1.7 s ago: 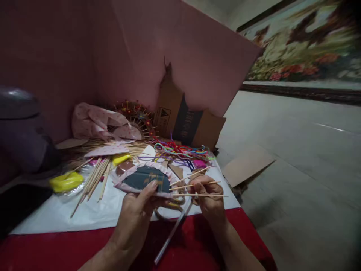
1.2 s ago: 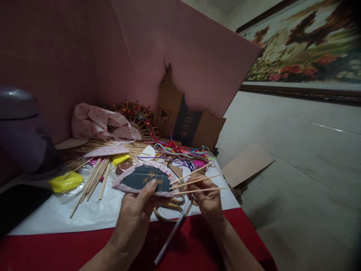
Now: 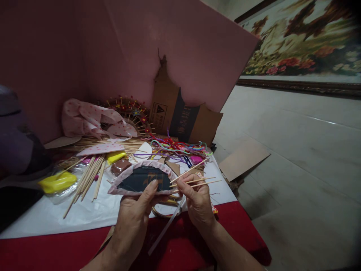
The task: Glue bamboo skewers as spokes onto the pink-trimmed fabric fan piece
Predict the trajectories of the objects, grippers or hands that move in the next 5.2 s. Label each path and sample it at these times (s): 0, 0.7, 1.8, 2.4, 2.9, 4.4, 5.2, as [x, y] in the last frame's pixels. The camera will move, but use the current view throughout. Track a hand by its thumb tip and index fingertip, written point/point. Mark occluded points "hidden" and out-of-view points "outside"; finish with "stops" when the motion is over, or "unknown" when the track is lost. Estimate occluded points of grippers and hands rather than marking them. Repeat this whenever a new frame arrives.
left hand: [158, 182]/[158, 175] [158, 180]/[161, 177] [157, 182]/[158, 178] [157, 182]/[158, 180] [158, 182]/[160, 180] [158, 183]/[158, 176] [160, 184]/[162, 182]

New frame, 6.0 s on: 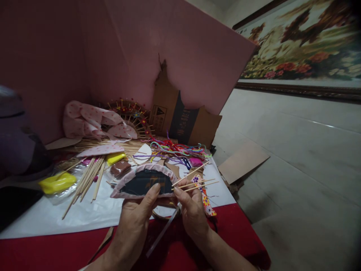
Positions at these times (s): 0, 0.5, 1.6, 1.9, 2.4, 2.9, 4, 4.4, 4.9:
pink-trimmed fan piece with skewer spokes: [146, 182] [146, 182] [141, 179] [143, 181] [143, 181] [136, 177] [133, 179] stops
left hand: [160, 185]/[164, 182] [160, 185]/[164, 181] [154, 182]/[156, 179] [157, 184]/[159, 178] [157, 184]/[158, 178] [151, 180]/[152, 179] [162, 186]/[166, 185] [162, 186]/[162, 184] [164, 189]/[165, 186]
right hand: [177, 190]/[178, 189] [177, 189]/[178, 189] [190, 184]/[184, 181] [184, 184]/[184, 188] [184, 183]/[183, 187] [189, 180]/[190, 180] [191, 178]/[192, 181] [187, 181]/[186, 183] [180, 182]/[178, 184]

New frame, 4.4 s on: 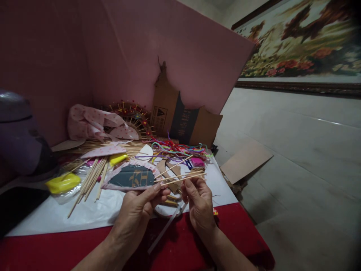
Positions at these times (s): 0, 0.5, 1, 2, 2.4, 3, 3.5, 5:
pink-trimmed fan piece with skewer spokes: [131, 177] [134, 178] [131, 177] [84, 152] [72, 146] [78, 149] [83, 155] [83, 156]
gold-handled scissors: [167, 203] [167, 203] [167, 203] [149, 198] [154, 186] [177, 178] [170, 178] [172, 183]
left hand: [163, 185]/[163, 183] [165, 187]/[166, 185] [164, 186]/[163, 185] [136, 160]/[135, 157] [121, 157]/[121, 154] [117, 155]/[119, 151] [123, 162]/[125, 160] [124, 164]/[126, 163]
right hand: [187, 180]/[187, 182] [181, 181]/[179, 183] [178, 184]/[176, 186] [165, 205]/[158, 198] [167, 197]/[158, 180] [191, 182]/[175, 178] [181, 183]/[175, 178] [168, 184]/[176, 188]

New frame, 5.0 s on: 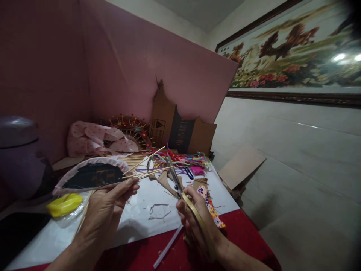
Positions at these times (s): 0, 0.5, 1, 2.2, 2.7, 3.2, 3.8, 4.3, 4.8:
pink-trimmed fan piece with skewer spokes: [93, 175] [98, 177] [99, 177] [98, 176] [99, 176] [96, 175] [76, 174] [78, 173] [86, 172]
gold-handled scissors: [182, 196] hidden hidden hidden [183, 197] [185, 203] [177, 216] [142, 203] [149, 201]
left hand: [132, 180]/[133, 178] [136, 183]/[136, 180] [137, 182]/[137, 180] [139, 183]/[139, 181] [139, 183]/[139, 182] [138, 182]/[137, 180] [123, 175]/[122, 171] [123, 177]/[124, 174] [130, 180]/[131, 178]

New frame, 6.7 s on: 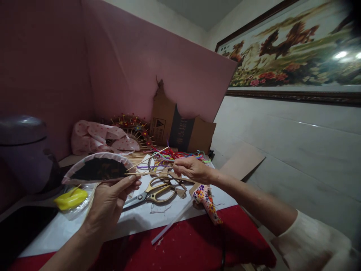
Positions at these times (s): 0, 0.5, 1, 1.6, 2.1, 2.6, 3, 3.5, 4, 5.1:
pink-trimmed fan piece with skewer spokes: [99, 169] [101, 168] [109, 171] [102, 167] [102, 168] [100, 167] [84, 165] [82, 165] [83, 164] [89, 164]
gold-handled scissors: [151, 195] [151, 195] [151, 195] [151, 195] [151, 195] [149, 196] [148, 188] [176, 157] [185, 183] [184, 183]
left hand: [136, 176]/[137, 175] [136, 176]/[138, 175] [134, 180]/[137, 175] [134, 177]/[136, 174] [134, 177]/[134, 173] [132, 177]/[134, 173] [123, 170]/[123, 165] [120, 169]/[121, 166] [123, 170]/[124, 168] [127, 172]/[128, 169]
right hand: [176, 166]/[179, 176] [176, 164]/[180, 174] [177, 160]/[175, 170] [179, 164]/[175, 170] [177, 161]/[175, 169] [165, 192]/[161, 193] [165, 193]/[153, 178] [178, 161]/[176, 163] [185, 195]/[184, 183] [187, 195]/[182, 183]

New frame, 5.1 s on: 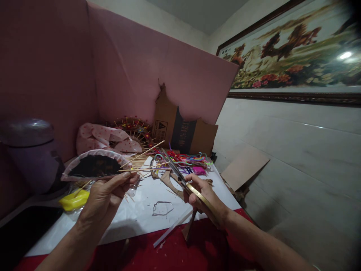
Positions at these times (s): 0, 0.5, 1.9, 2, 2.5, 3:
pink-trimmed fan piece with skewer spokes: [95, 166] [95, 166] [106, 170] [108, 169] [115, 171] [115, 173]
gold-handled scissors: [187, 185] [187, 185] [156, 194] [160, 196] stops
left hand: [131, 173]/[131, 171] [131, 174]/[132, 171] [140, 178]/[140, 175] [141, 179]/[141, 177] [146, 181]/[146, 181] [145, 181]/[148, 182]
right hand: [190, 197]/[185, 185] [189, 198]/[185, 186] [167, 193]/[158, 186] [170, 187]/[166, 178] [182, 181]/[177, 179] [184, 176]/[179, 177]

